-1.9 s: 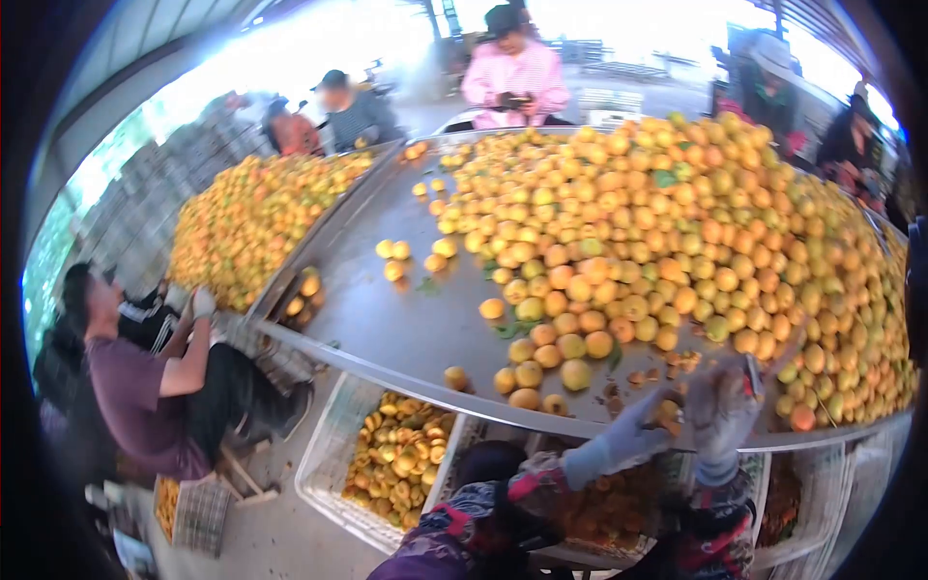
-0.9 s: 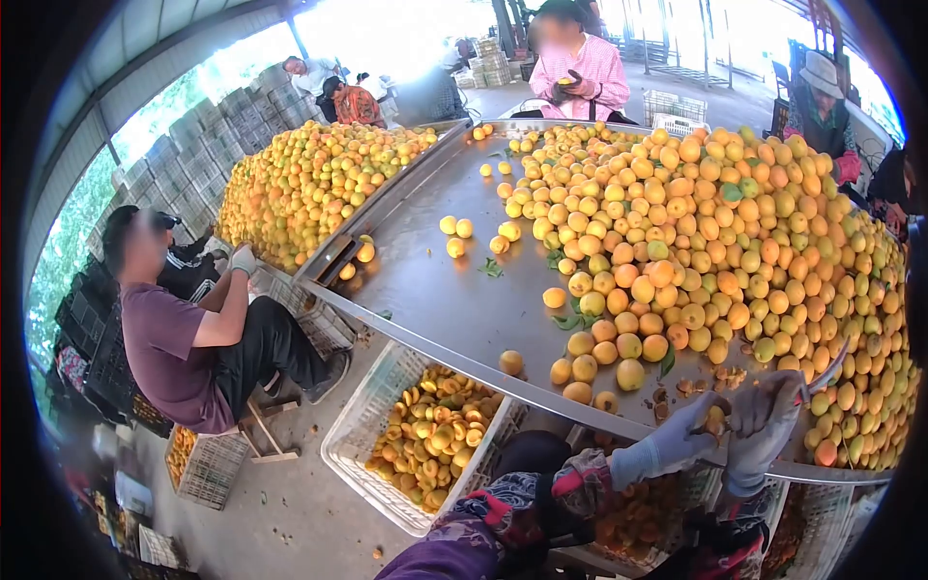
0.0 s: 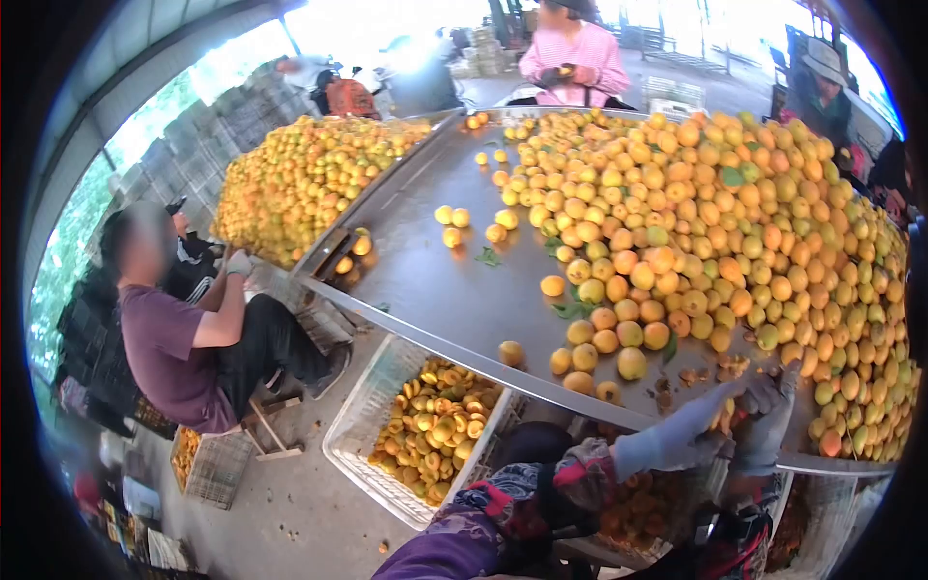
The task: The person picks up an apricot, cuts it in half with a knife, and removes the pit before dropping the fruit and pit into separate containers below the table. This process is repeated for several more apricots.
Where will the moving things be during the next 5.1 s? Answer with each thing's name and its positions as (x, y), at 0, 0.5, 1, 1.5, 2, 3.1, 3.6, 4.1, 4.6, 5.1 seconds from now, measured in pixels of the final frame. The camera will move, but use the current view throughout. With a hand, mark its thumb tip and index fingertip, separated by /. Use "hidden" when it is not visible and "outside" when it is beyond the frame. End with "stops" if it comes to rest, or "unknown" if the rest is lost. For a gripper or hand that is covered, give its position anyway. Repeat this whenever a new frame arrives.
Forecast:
red-handled knife: (781, 384) (758, 397) (757, 389) (757, 380) (746, 386) (746, 426) (734, 405) (801, 392) (692, 427) (686, 429)
cut orange apricot: (722, 416) (725, 409) (722, 400) (724, 378) (713, 381) (759, 399) (723, 397) (432, 403) hidden hidden
left hand: (716, 439)/(740, 381) (723, 430)/(744, 392) (726, 418)/(739, 372) (726, 393)/(729, 356) (716, 380)/(720, 368) (700, 362)/(708, 369) (724, 415)/(728, 374) (446, 404)/(428, 370) (640, 369)/(641, 338) (637, 380)/(638, 348)
right hand: (794, 367)/(775, 374) (789, 369)/(771, 374) (791, 371)/(773, 372) (745, 391)/(727, 381) (715, 401)/(721, 385) (764, 405)/(753, 397) (740, 402)/(715, 406) (787, 395)/(775, 386) (699, 437)/(706, 415) (694, 441)/(705, 417)

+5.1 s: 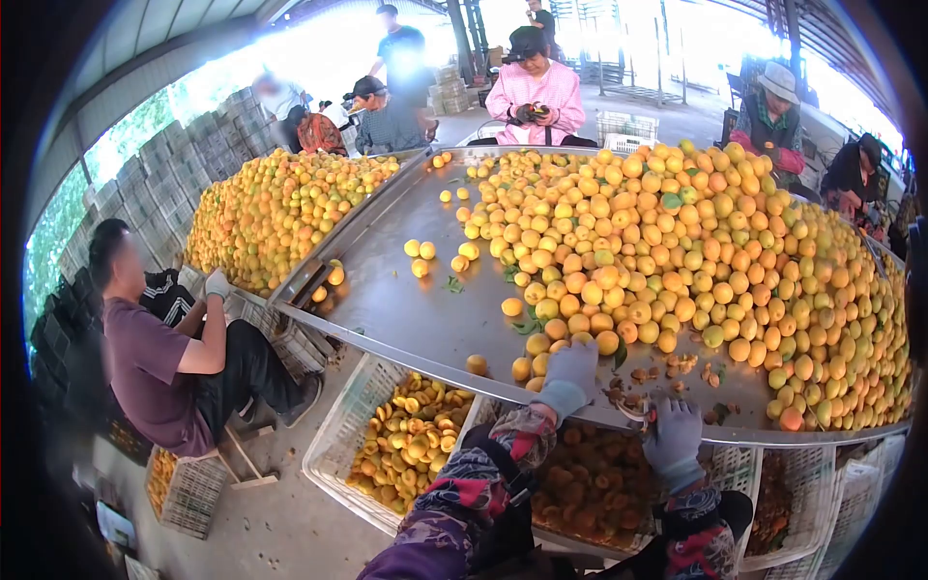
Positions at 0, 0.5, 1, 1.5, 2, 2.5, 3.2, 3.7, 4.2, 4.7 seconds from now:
red-handled knife: (641, 418) (659, 400) (660, 397) (659, 394) (659, 388) (656, 392) (658, 397) hidden hidden hidden
left hand: (593, 381)/(591, 353) (631, 385)/(626, 363) (626, 401)/(625, 384) (631, 402)/(624, 388) (638, 401)/(632, 385) (636, 399)/(630, 391) (639, 398)/(630, 391) (643, 386)/(639, 377) (651, 387)/(650, 372) (646, 384)/(644, 370)
right hand: (650, 427)/(657, 405) (665, 415)/(674, 398) (662, 411)/(672, 405) (662, 407)/(673, 400) (665, 401)/(672, 386) (662, 406)/(674, 398) (659, 407)/(668, 398) (664, 397)/(672, 393) (661, 383)/(665, 381) (661, 383)/(664, 384)

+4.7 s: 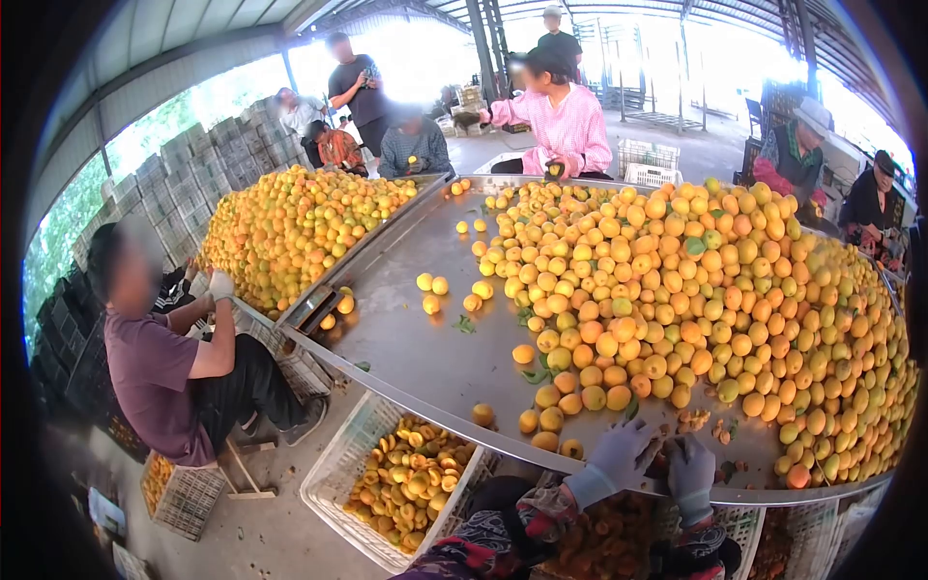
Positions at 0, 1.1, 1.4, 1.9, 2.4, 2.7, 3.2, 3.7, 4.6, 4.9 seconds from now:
left hand: (655, 447)/(654, 432) (666, 442)/(673, 432) (666, 432)/(676, 423) (652, 423)/(661, 418) (621, 416)/(637, 411) (619, 418)/(635, 411) (613, 401)/(634, 396) (610, 394)/(647, 388) (626, 403)/(648, 394) (649, 428)/(658, 423)
right hand: (670, 444)/(674, 445) (678, 431)/(666, 428) (677, 427)/(665, 429) (672, 408)/(672, 404) (594, 387)/(596, 387) (596, 394)/(597, 392) (647, 394)/(647, 388) (666, 414)/(666, 407) (678, 418)/(666, 428) (696, 397)/(686, 404)

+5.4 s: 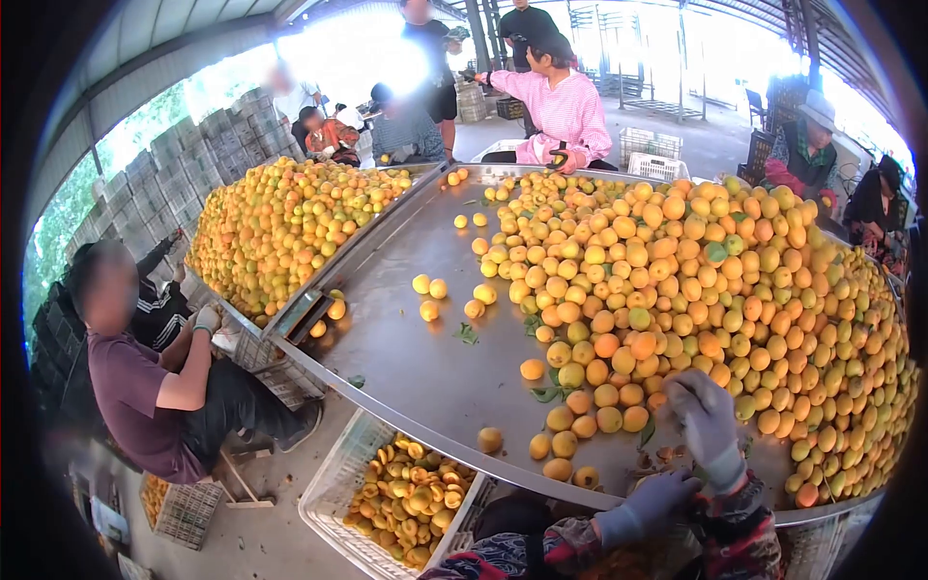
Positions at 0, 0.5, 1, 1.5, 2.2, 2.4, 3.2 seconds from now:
left hand: (686, 501)/(697, 485) (681, 493)/(693, 472) (685, 498)/(696, 474) (696, 566)/(720, 536) outside/(704, 571) outside/(698, 576) outside
right hand: (676, 394)/(668, 396) (540, 515)/(561, 502) (569, 493)/(587, 488) (798, 319)/(778, 347) (779, 266)/(770, 286) (789, 277)/(780, 292) (796, 329)/(778, 330)

